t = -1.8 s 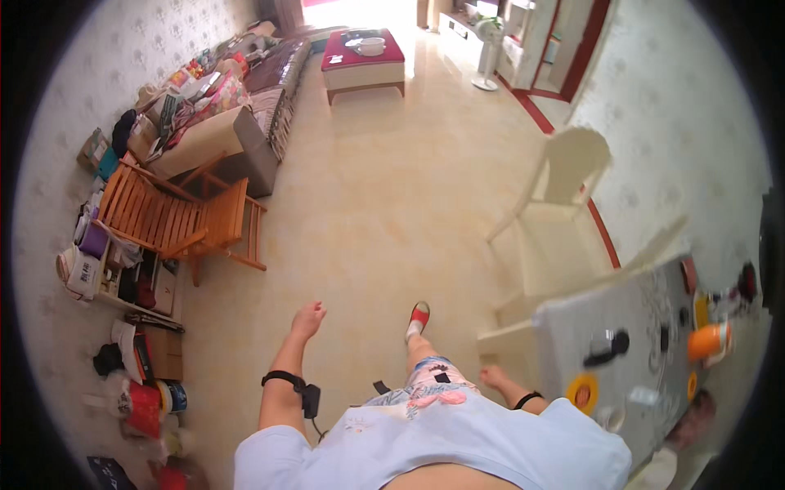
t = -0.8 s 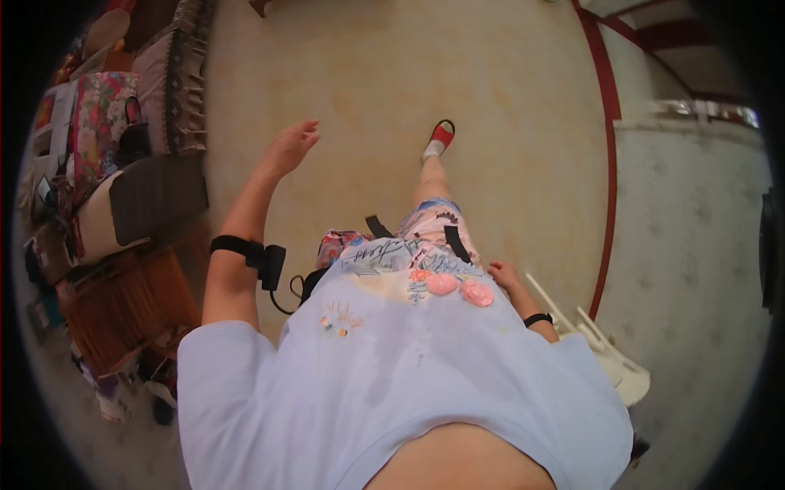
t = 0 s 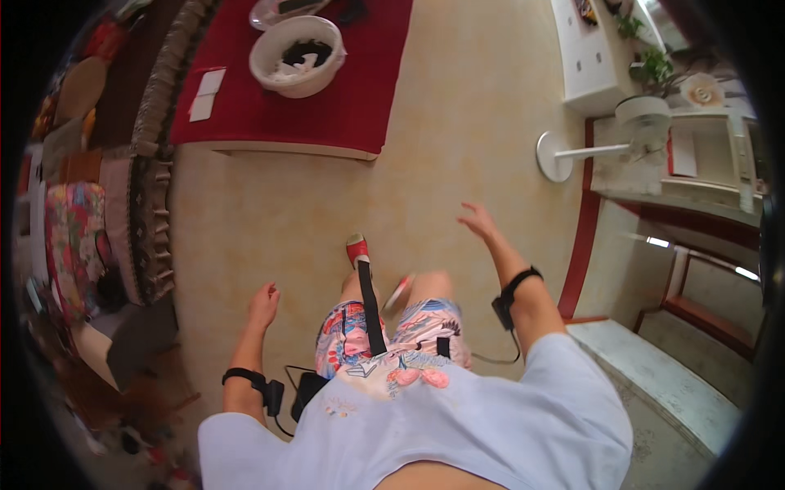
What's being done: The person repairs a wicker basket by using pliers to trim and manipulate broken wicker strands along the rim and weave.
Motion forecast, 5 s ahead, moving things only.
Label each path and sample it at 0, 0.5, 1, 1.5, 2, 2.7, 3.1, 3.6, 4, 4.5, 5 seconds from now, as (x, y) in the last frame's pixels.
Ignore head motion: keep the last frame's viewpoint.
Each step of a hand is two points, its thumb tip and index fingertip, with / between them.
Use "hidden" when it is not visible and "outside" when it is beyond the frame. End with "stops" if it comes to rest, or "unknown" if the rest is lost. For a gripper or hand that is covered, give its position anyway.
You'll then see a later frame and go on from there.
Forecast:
yellow and black needle-nose pliers: hidden hidden hidden hidden hidden (442, 137) (342, 312) outside outside outside outside
left hand: (278, 300)/(274, 292) (342, 319)/(337, 318) (368, 314)/(363, 317) (390, 234)/(385, 233) (421, 133)/(416, 138) (440, 146)/(437, 152) (349, 351)/(354, 340) outside outside outside outside
right hand: (454, 224)/(460, 208) (397, 136)/(392, 134) (379, 145)/(375, 140) (433, 152)/(429, 151) (484, 198)/(478, 197) (490, 189)/(482, 183) (352, 319)/(331, 314) outside outside outside outside

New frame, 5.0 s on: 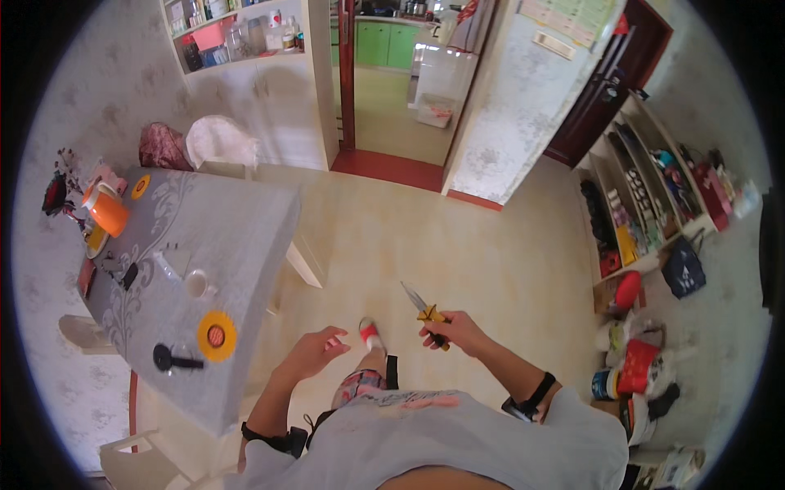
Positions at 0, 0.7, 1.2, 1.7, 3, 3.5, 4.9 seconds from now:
yellow and black needle-nose pliers: (429, 315) (445, 97) (432, 49) (394, 22) (301, 18) (273, 22) (233, 21)
left hand: (348, 348)/(345, 334) (412, 87)/(411, 87) (403, 41)/(401, 42) (362, 24)/(359, 25) (282, 21)/(280, 22) (254, 20)/(252, 21) (225, 24)/(225, 23)
right hand: (431, 319)/(429, 325) (444, 98)/(442, 103) (430, 49)/(429, 52) (394, 22)/(394, 25) (302, 18)/(303, 19) (273, 22)/(274, 23) (233, 21)/(233, 22)

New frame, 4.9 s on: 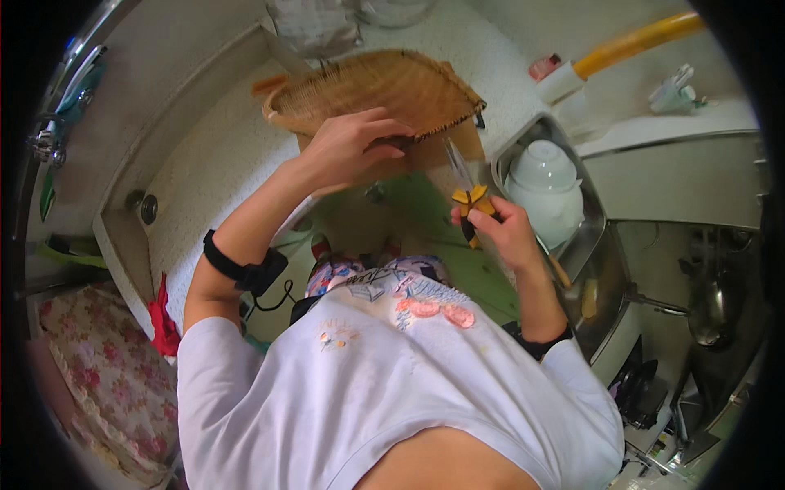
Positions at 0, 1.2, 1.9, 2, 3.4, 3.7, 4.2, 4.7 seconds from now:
yellow and black needle-nose pliers: (470, 196) (247, 179) (270, 193) (268, 193) (270, 185) (267, 186) (266, 183) (258, 187)
woven wicker basket: (372, 96) (186, 227) (181, 221) (181, 221) (185, 216) stops
left hand: (394, 154)/(402, 133) (238, 224)/(230, 211) (220, 222)/(211, 211) (221, 221)/(210, 212) (229, 212)/(220, 204) (233, 216)/(225, 207) (229, 221)/(224, 211) (228, 225)/(222, 215)
right hand: (470, 215)/(461, 205) (250, 208)/(255, 195) (280, 210)/(287, 199) (278, 211)/(287, 199) (285, 194)/(281, 181) (282, 193)/(284, 179) (279, 190)/(282, 172) (267, 197)/(271, 176)

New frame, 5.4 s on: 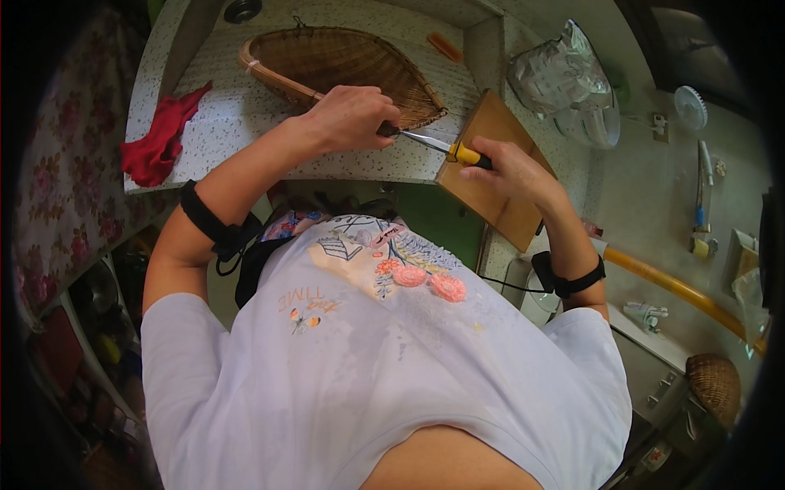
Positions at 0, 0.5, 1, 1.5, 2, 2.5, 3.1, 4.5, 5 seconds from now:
yellow and black needle-nose pliers: (455, 152) (451, 150) (454, 139) (453, 132) (458, 154) (446, 166) (435, 165) (439, 169) (461, 156)
left hand: (386, 141)/(387, 124) (376, 144)/(372, 127) (375, 139)/(370, 126) (371, 143)/(366, 130) (372, 140)/(372, 127) (375, 126)/(379, 112) (368, 133)/(370, 117) (371, 136)/(373, 118) (358, 145)/(361, 130)
right hand: (462, 174)/(475, 160) (457, 174)/(468, 157) (470, 162)/(475, 140) (479, 144)/(475, 128) (479, 174)/(478, 163) (463, 176)/(445, 182) (453, 171)/(436, 183) (457, 169)/(439, 185) (470, 179)/(466, 173)

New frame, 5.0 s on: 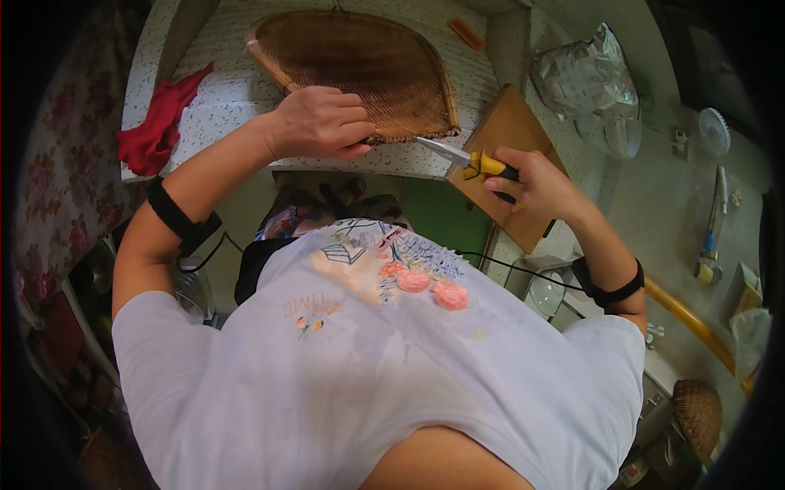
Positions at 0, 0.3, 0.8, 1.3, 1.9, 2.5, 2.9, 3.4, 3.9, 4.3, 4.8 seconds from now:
yellow and black needle-nose pliers: (476, 163) (444, 183) (435, 180) (433, 179) (433, 179) (443, 185) (465, 168) (473, 136) (470, 173) (461, 182) (458, 179)
left hand: (366, 142)/(369, 127) (366, 135)/(372, 119) (366, 133)/(369, 116) (366, 137)/(366, 121) (365, 137)/(366, 121) (370, 143)/(364, 127) (374, 145)/(352, 130) (376, 138)/(357, 124) (380, 132)/(368, 118) (384, 135)/(375, 119) (374, 144)/(365, 117)
right hand: (483, 188)/(480, 181) (463, 193)/(440, 198) (453, 191)/(425, 197) (455, 189)/(421, 193) (453, 185)/(423, 193) (471, 187)/(443, 204) (477, 190)/(475, 185) (504, 155)/(501, 144) (484, 184)/(465, 189) (484, 192)/(458, 201) (478, 188)/(453, 197)

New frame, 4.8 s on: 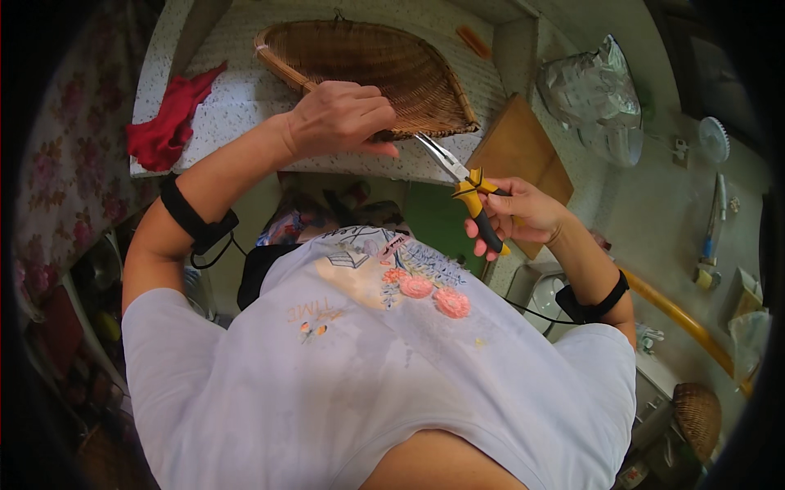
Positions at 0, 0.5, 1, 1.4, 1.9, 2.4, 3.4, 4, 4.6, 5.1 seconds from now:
yellow and black needle-nose pliers: (470, 184) (493, 144) (498, 137) (491, 135) (486, 118) (492, 137) (441, 203) (441, 199) (447, 183) (455, 128)
woven wicker basket: (367, 72) (392, 58) (401, 71) (393, 73) (392, 75) (391, 84) (387, 75) (381, 75) (383, 73) (379, 67)
left hand: (389, 148)/(382, 121) (407, 122)/(420, 95) (438, 85)/(439, 67) (426, 67)/(442, 54) (426, 64)/(434, 51) (435, 100)/(433, 85) (401, 165)/(411, 149) (398, 159)/(414, 142) (386, 150)/(408, 137) (410, 127)/(423, 114)
right hand: (489, 193)/(464, 201) (505, 166)/(486, 163) (493, 159)/(502, 155) (491, 157)/(493, 152) (486, 144)/(494, 137) (495, 158)/(487, 154) (438, 217)/(446, 206) (453, 224)/(457, 221) (445, 199)/(449, 197) (438, 142)/(450, 138)

